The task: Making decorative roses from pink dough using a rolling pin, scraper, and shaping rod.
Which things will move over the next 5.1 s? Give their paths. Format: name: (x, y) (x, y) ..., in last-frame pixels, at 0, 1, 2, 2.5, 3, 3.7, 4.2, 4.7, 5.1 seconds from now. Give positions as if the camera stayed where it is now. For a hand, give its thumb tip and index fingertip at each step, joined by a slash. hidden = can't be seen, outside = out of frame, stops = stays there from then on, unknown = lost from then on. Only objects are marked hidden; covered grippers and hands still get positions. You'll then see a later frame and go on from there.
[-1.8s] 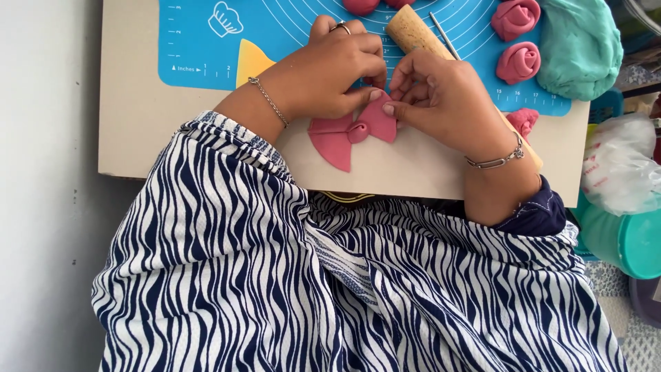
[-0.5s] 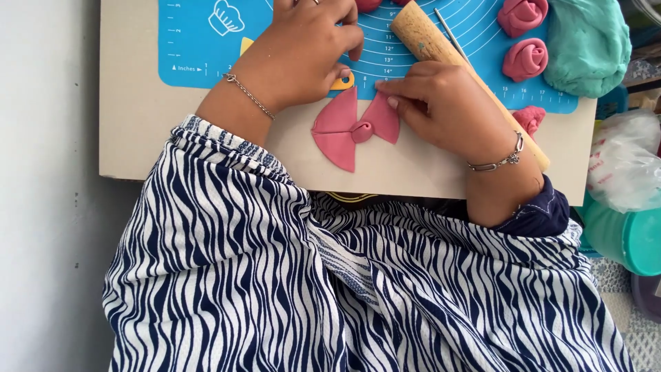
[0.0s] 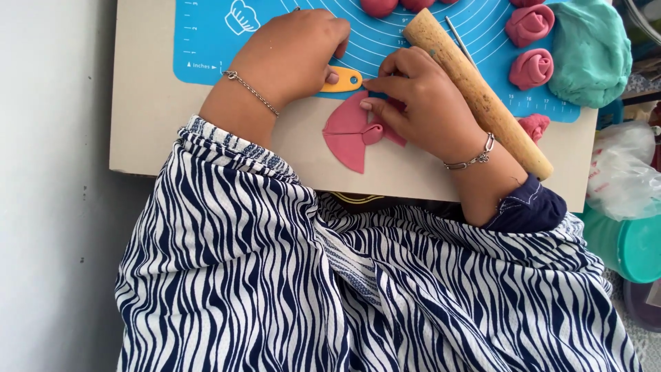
yellow plastic scraper: (337, 80) hidden (234, 79) (234, 79) (234, 79) (234, 79) (234, 79) (310, 61) (311, 40)
pink dough petal: (348, 116) (354, 120) (360, 114) (360, 109) stops
left hand: (331, 78)/(331, 58) (351, 127)/(337, 102) (353, 121)/(348, 106) (340, 103)/(342, 97) (333, 103)/(336, 96) (335, 113)/(321, 87) (356, 92)/(322, 76) (314, 22)/(292, 33) (315, 55)/(289, 40)
right hand: (364, 101)/(365, 86) (373, 97)/(362, 107) (368, 101)/(372, 109) (379, 91)/(376, 85) (366, 85)/(371, 86) (375, 80)/(380, 76) (370, 77)/(380, 77) (402, 50)/(398, 56) (489, 55)/(491, 50)

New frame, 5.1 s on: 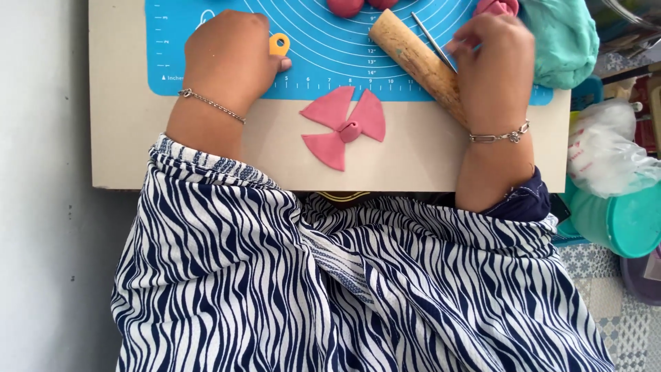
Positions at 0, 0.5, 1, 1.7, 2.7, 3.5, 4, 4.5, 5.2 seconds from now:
thin metal shaping rod: (434, 42) (433, 37) (335, 69) (320, 124) (317, 122) (318, 117) stops
left hand: (285, 59)/(257, 46) (305, 60)/(274, 50) (300, 49)/(284, 56) (313, 139)/(294, 126) (313, 136)/(284, 118) (307, 126)/(278, 129) (306, 125)/(279, 130) (303, 121)/(277, 130) (293, 116)/(276, 120)
right hand: (454, 46)/(455, 41) (448, 54)/(452, 57) (393, 72)/(366, 70) (358, 110)/(346, 116) (370, 99)/(352, 114) (374, 99)/(356, 112) (371, 98)/(355, 110) (368, 103)/(356, 109) (366, 95)/(348, 107)

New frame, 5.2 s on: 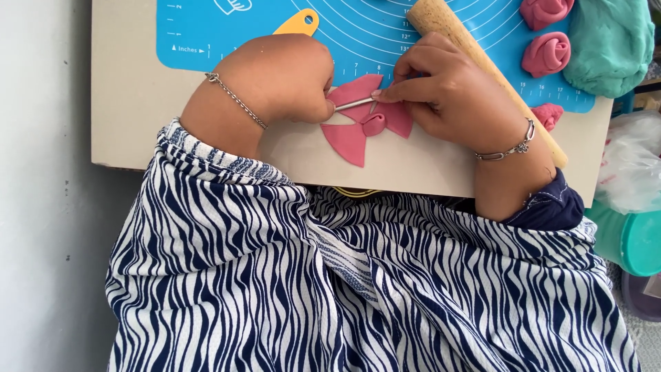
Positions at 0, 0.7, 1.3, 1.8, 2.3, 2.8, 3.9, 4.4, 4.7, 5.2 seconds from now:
thin metal shaping rod: (351, 104) (351, 104) (352, 101) (353, 98) (355, 94) (356, 93) (358, 87) (356, 83) (356, 80) (356, 77)
left hand: (314, 103)/(295, 106) (330, 112)/(302, 105) (330, 107)/(294, 112) (330, 104)/(292, 116) (323, 96)/(295, 111) (326, 100)/(295, 109) (321, 101)/(289, 109) (322, 93)/(289, 98) (321, 89)/(290, 88) (318, 85)/(289, 87)
right hand: (398, 87)/(377, 98) (391, 91)/(379, 99) (390, 91)/(378, 92) (393, 84)/(382, 93) (395, 78)/(383, 85) (402, 79)/(387, 89) (403, 76)/(393, 83) (409, 65)/(388, 71) (410, 62)/(386, 66) (412, 58)/(383, 58)

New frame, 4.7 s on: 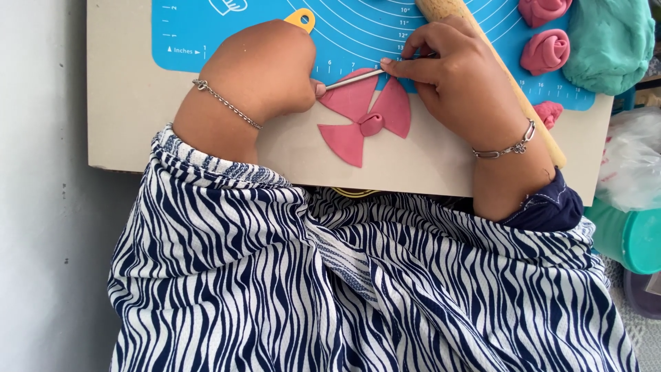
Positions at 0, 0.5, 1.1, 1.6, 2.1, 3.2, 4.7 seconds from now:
thin metal shaping rod: (352, 80) (353, 76) (352, 69) (397, 61) (399, 116) (390, 121) (397, 117)
left hand: (318, 88)/(286, 88) (315, 85)/(286, 87) (317, 76)/(284, 73) (346, 38)/(331, 36) (373, 60)/(375, 71) (369, 86)/(364, 80) (380, 81)/(377, 81)
right hand: (406, 61)/(383, 65) (409, 57)/(380, 57) (402, 50)/(371, 44) (463, 71)/(442, 59) (422, 164)/(420, 150) (405, 162)/(403, 147) (415, 153)/(416, 153)

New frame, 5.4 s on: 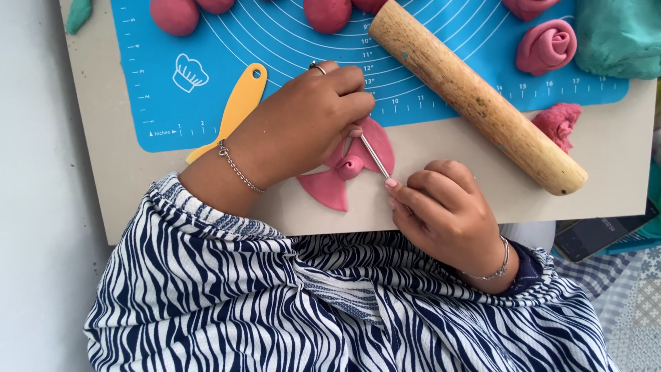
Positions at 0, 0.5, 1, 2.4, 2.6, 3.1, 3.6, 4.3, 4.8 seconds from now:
thin metal shaping rod: (374, 156) (384, 154) (386, 155) (399, 150) (403, 152) (409, 146) (410, 145) (398, 136) (382, 148)
left hand: (355, 116)/(350, 123) (362, 124)/(357, 121) (366, 119)/(368, 120) (366, 121)/(376, 123) (369, 120)/(381, 121) (363, 129)/(387, 112) (350, 135)/(387, 113) (353, 137)/(377, 107) (335, 103)/(334, 117)
right hand: (393, 195)/(392, 187) (403, 196)/(410, 201) (413, 201)/(407, 189) (423, 201)/(426, 179) (426, 195)/(429, 187) (438, 196)/(438, 170) (444, 195)/(434, 171) (444, 190)/(429, 165) (419, 196)/(416, 176)

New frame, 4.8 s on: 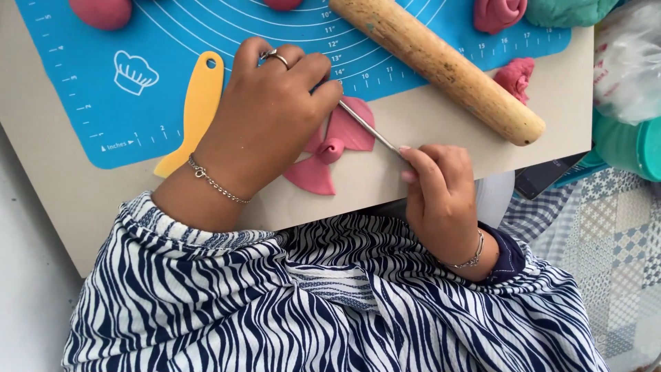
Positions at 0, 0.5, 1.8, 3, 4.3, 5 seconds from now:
thin metal shaping rod: (369, 128) (346, 143) (364, 127) (364, 111) (324, 175) (323, 165)
left hand: (313, 88)/(315, 103) (290, 99)/(296, 113) (333, 126)/(320, 106) (330, 133)/(336, 96) (248, 149)/(262, 176) (323, 187)/(309, 146)
right hand: (411, 170)/(405, 151) (397, 175)/(384, 164) (421, 164)/(398, 134) (412, 152)/(396, 118) (390, 194)/(363, 181) (378, 176)/(356, 169)

